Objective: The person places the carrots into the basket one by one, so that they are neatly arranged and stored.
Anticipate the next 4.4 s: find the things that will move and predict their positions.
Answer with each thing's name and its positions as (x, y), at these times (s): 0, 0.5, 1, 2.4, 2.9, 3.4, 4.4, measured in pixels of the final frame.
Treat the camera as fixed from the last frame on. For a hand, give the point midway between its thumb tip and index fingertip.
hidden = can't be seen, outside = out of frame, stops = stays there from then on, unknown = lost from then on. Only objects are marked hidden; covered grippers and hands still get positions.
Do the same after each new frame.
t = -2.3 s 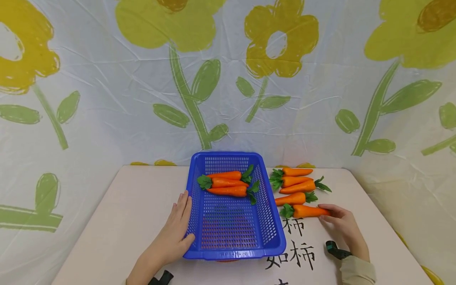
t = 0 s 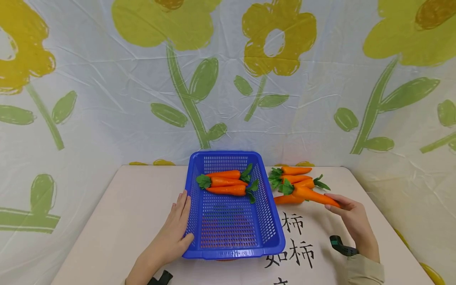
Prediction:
orange toy carrot with green leaves: (309, 194) (296, 186) (282, 182) (231, 181) (223, 187) (219, 191) (221, 198)
right hand: (328, 201) (318, 193) (305, 188) (251, 179) (239, 183) (233, 186) (239, 199)

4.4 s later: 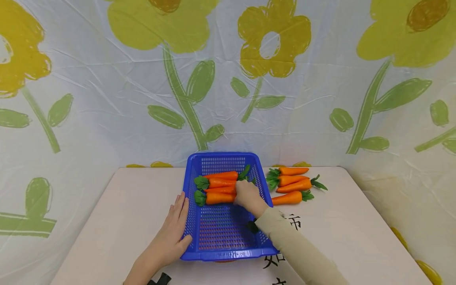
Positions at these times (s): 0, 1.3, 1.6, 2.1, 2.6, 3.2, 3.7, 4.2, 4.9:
right hand: (237, 200) (239, 191) (244, 185) (268, 181) (299, 180) (303, 190) (300, 195) (299, 199) (300, 201)

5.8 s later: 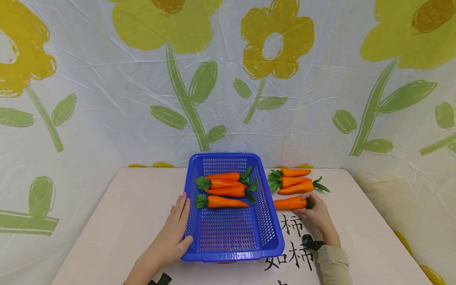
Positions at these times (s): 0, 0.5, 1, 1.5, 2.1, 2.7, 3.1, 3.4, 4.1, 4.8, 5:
orange toy carrot with green leaves: (294, 203) (298, 198) (298, 191) (294, 186) (272, 177) (240, 180) (229, 193) (226, 201) (229, 208) stops
right hand: (301, 207) (307, 203) (308, 197) (304, 193) (284, 184) (247, 184) (235, 194) (234, 201) (238, 210) (239, 208) (238, 206)

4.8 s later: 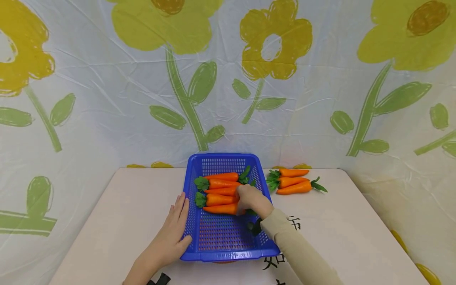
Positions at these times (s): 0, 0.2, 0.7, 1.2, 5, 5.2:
right hand: (238, 208) (237, 205) (238, 198) (252, 187) unknown

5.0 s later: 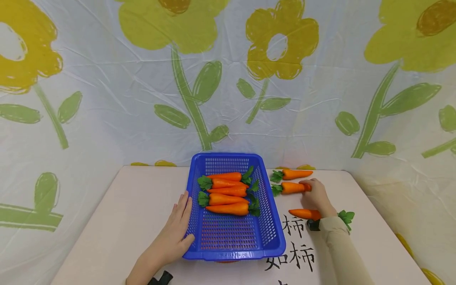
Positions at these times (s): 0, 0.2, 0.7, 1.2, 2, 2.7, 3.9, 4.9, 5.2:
orange toy carrot with green leaves: hidden (294, 184) (294, 174) (281, 163) (242, 170) (223, 191) (221, 215) (222, 217) (223, 218)

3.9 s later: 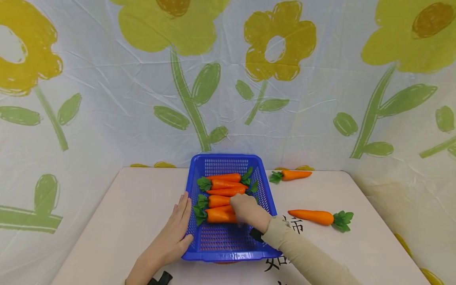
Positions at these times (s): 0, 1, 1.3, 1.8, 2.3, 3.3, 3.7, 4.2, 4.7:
right hand: (238, 220) (234, 215) (232, 215) (242, 214) (254, 209) (318, 209) (337, 211) (330, 216) (326, 218)

